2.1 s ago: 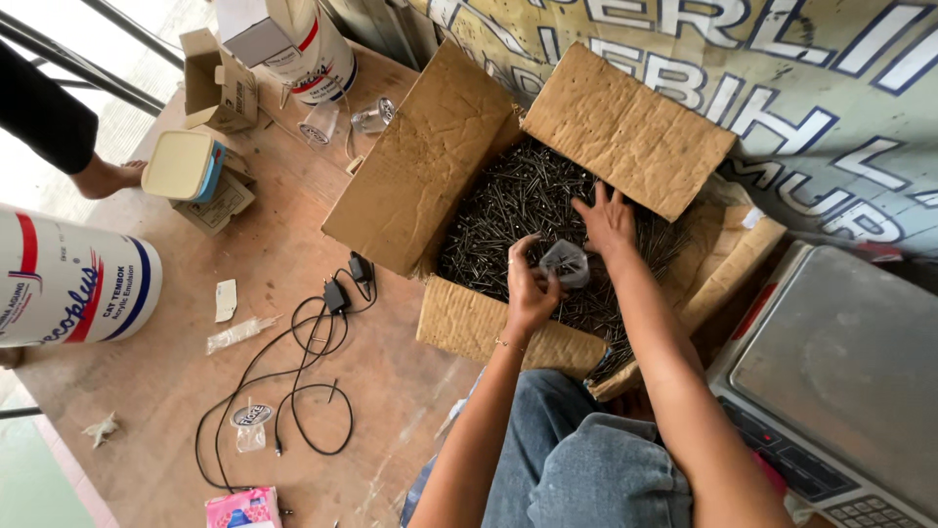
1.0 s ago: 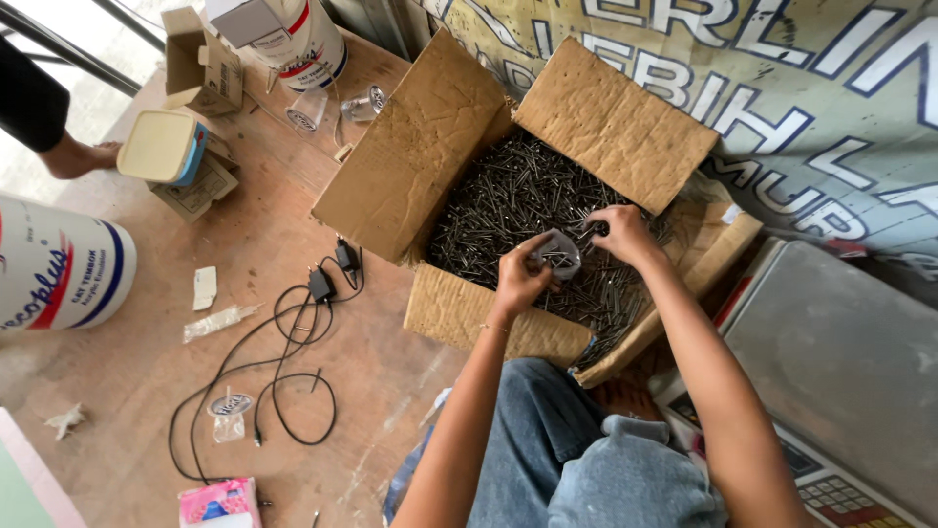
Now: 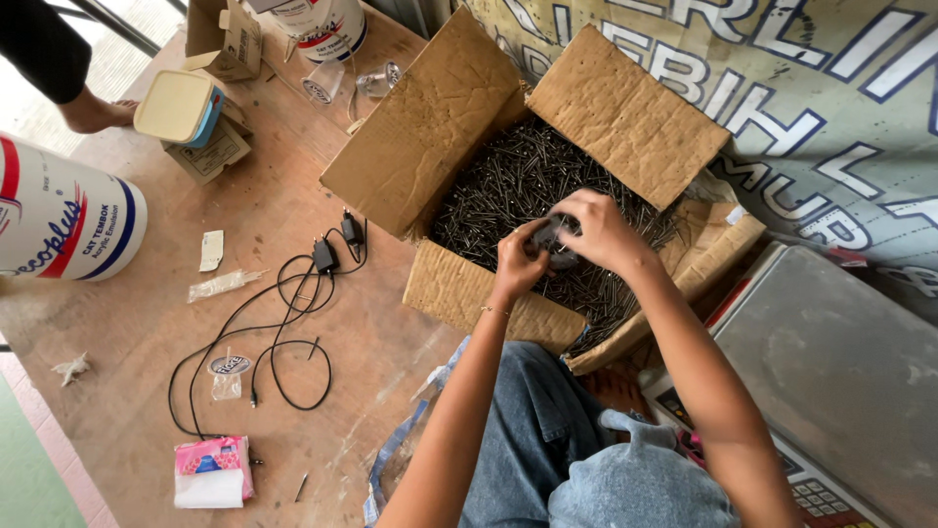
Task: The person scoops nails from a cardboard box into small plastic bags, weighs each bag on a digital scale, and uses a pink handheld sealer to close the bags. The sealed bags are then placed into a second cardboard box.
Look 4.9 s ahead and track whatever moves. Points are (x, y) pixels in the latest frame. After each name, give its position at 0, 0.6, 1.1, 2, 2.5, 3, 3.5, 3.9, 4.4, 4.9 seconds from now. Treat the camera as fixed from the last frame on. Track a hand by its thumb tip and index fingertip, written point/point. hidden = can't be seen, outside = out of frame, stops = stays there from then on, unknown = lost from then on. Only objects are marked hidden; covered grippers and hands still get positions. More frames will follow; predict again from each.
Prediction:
handful of nails: hidden hidden hidden hidden (593, 237) (549, 226) (543, 232) hidden hidden hidden
right hand: (558, 235)/(551, 220) (586, 268)/(607, 232) (613, 268)/(604, 256) (577, 243)/(562, 222) (592, 249)/(594, 224) (559, 246)/(551, 228) (559, 244)/(546, 233) (569, 253)/(576, 249) (564, 256)/(578, 255) (570, 227)/(581, 244)

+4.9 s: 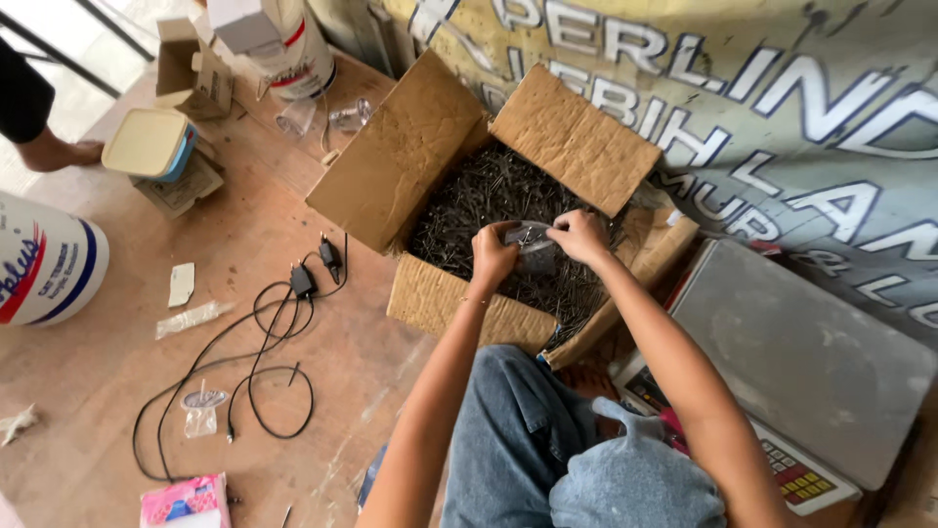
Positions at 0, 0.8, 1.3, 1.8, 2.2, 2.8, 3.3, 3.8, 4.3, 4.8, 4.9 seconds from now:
small clear plastic bag of nails: (532, 242) (707, 305) (813, 360) (774, 347) (773, 358) (773, 348) (758, 349) stops
left hand: (521, 244)/(530, 218) (730, 297)/(748, 289) (852, 360)/(857, 359) (768, 385)/(788, 370) (778, 411)/(796, 345) (769, 401)/(782, 337) (560, 277)/(541, 240) (544, 269)/(512, 219) (554, 269)/(527, 220) (567, 262)/(577, 257) (579, 277)/(595, 273)
right hand: (535, 233)/(546, 247) (757, 313)/(762, 328) (864, 382)/(864, 392) (763, 381)/(767, 381) (782, 390)/(796, 386) (758, 384)/(765, 379) (584, 307)/(587, 298) (545, 302)/(534, 289) (546, 303)/(546, 304) (579, 288)/(584, 273) (599, 290)/(606, 274)

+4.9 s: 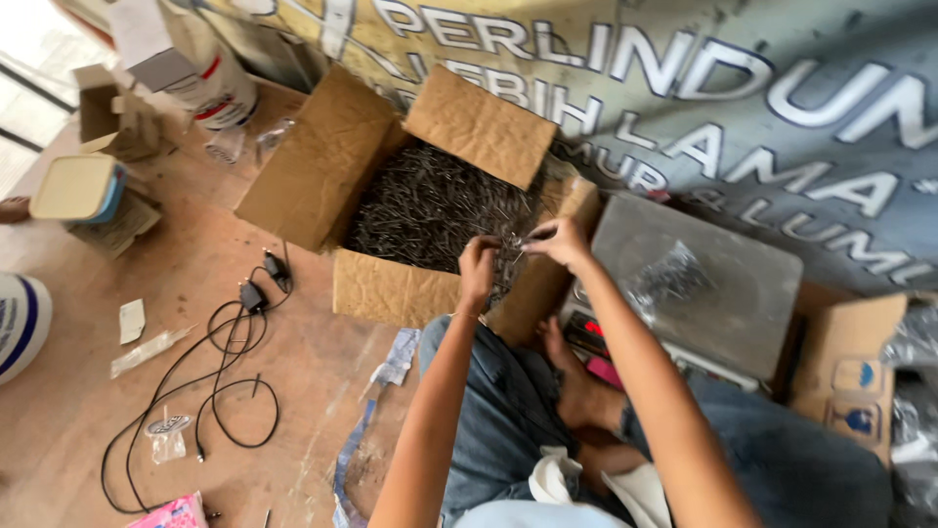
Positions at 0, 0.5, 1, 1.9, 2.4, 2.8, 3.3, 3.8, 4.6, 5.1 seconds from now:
small clear plastic bag of nails: (664, 279) (664, 279) (699, 275) (713, 270) (702, 271) (711, 258) (701, 262) (700, 268) (698, 269) (695, 276)
small bunch of nails: (511, 246) (645, 286) (720, 274) (740, 241) (723, 250) hidden hidden hidden hidden hidden
left hand: (494, 242)/(507, 236) (653, 311)/(654, 304) (700, 283)/(716, 258) (734, 265)/(740, 233) (716, 266)/(736, 236) (749, 243)/(759, 216) (727, 247)/(730, 226) (730, 248)/(699, 208) (704, 285)/(737, 255) (707, 266)/(706, 266)
right hand: (514, 252)/(520, 237) (642, 294)/(651, 281) (727, 292)/(731, 280) (737, 238)/(731, 228) (720, 262)/(718, 239) (758, 255)/(754, 227) (731, 253)/(739, 225) (720, 251)/(748, 224) (703, 302)/(715, 260) (760, 246)/(769, 245)

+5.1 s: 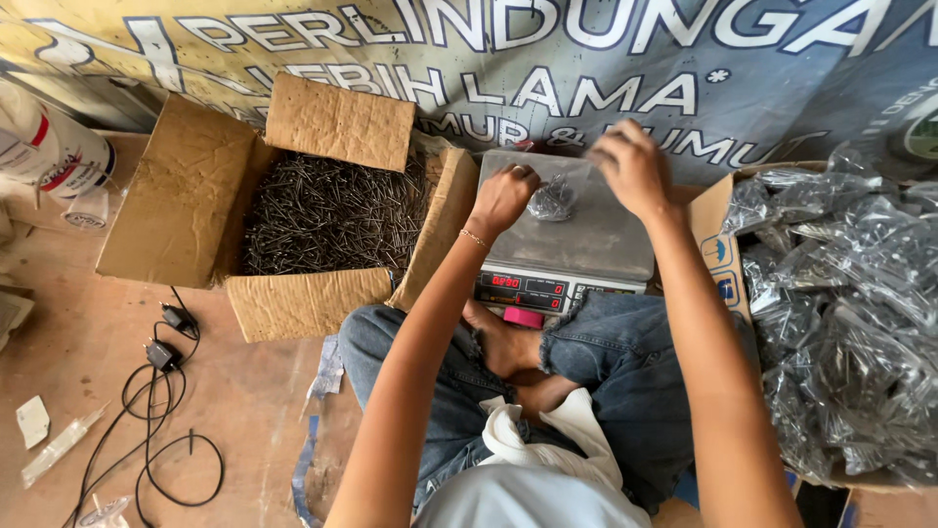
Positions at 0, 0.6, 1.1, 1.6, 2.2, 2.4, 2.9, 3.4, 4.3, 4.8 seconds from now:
small clear plastic bag of nails: (551, 199) (553, 202) (555, 202) (557, 211) (559, 217) (555, 211) (553, 197) (558, 196) (557, 202) (557, 205)
left hand: (549, 186)/(549, 187) (566, 186)/(559, 179) (554, 196)/(544, 194) (547, 206)/(540, 206) (549, 212)/(541, 210) (548, 195)/(536, 197) (543, 168)/(542, 162) (553, 176)/(553, 162) (563, 196)/(562, 178) (554, 193)/(553, 191)
right hand: (581, 155)/(587, 152) (576, 186)/(582, 190) (568, 183)/(573, 186) (573, 204)/(579, 199) (580, 217)/(587, 206) (576, 204)/(578, 197) (567, 187)/(575, 179) (582, 186)/(569, 187) (566, 195)/(571, 185) (574, 196)/(578, 195)

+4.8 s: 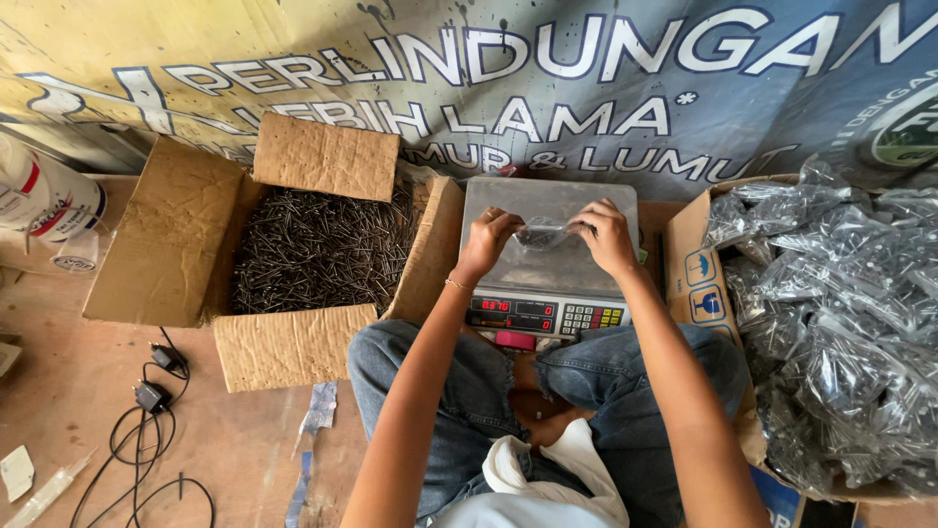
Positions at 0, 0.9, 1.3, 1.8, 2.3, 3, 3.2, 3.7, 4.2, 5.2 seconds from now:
small clear plastic bag of nails: (541, 236) (534, 231) (533, 233) (533, 231) (535, 236) (533, 233) (534, 233) (530, 234) (524, 235) (508, 234)
pink handheld sealer: (514, 340) (514, 340) (514, 340) (514, 340) (514, 340) (505, 340) (517, 320) (563, 249) (571, 228) (532, 209)
left hand: (537, 225)/(536, 223) (529, 209)/(528, 205) (528, 220)/(538, 218) (535, 230)/(532, 224) (533, 236)/(529, 228) (530, 228)/(520, 225) (529, 230)/(519, 228) (528, 229)/(522, 227) (526, 224)/(519, 223) (518, 216)/(519, 216)
right hand: (557, 227)/(561, 225) (539, 240)/(538, 222) (539, 225)/(541, 218) (535, 229)/(548, 223) (547, 239)/(553, 229) (508, 356)/(507, 336) (513, 325)/(519, 314) (563, 269)/(570, 242) (583, 220)/(579, 222) (508, 202)/(533, 200)

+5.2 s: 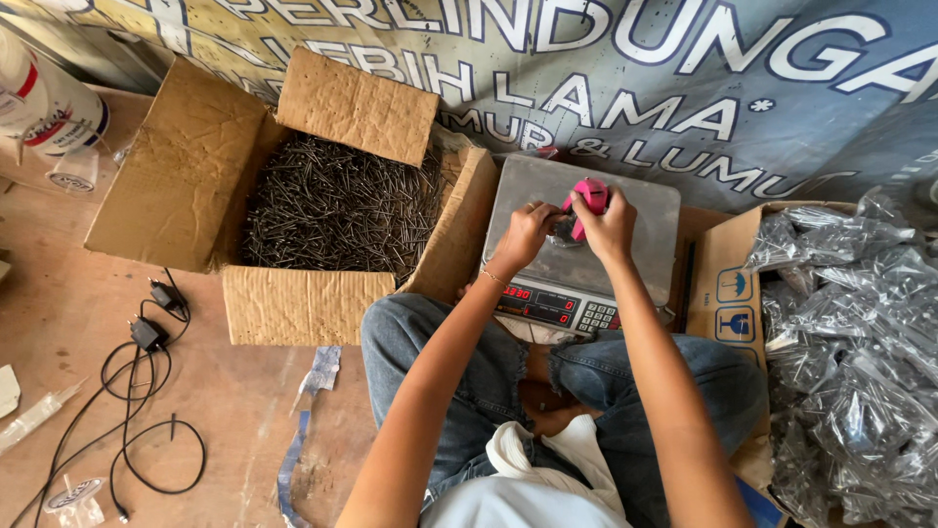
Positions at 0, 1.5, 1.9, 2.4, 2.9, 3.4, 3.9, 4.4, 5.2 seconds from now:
pink handheld sealer: (588, 202) (579, 197) (628, 185) (613, 211) (618, 226) (625, 226) (603, 206) stops
left hand: (579, 212)/(579, 211) (564, 210)/(561, 199) (558, 208)/(555, 200) (562, 208)/(560, 200) (561, 206)/(557, 199) (591, 222)/(584, 216) (592, 226)/(585, 220) (590, 225)/(581, 222) (587, 223)/(577, 221)
right hand: (568, 193)/(594, 195) (573, 187)/(581, 194) (616, 179)/(629, 155) (589, 229)/(586, 210) (592, 232)/(588, 226) (608, 226)/(603, 209) (593, 203)/(601, 182) (591, 217)/(601, 197) (596, 200)/(599, 190)

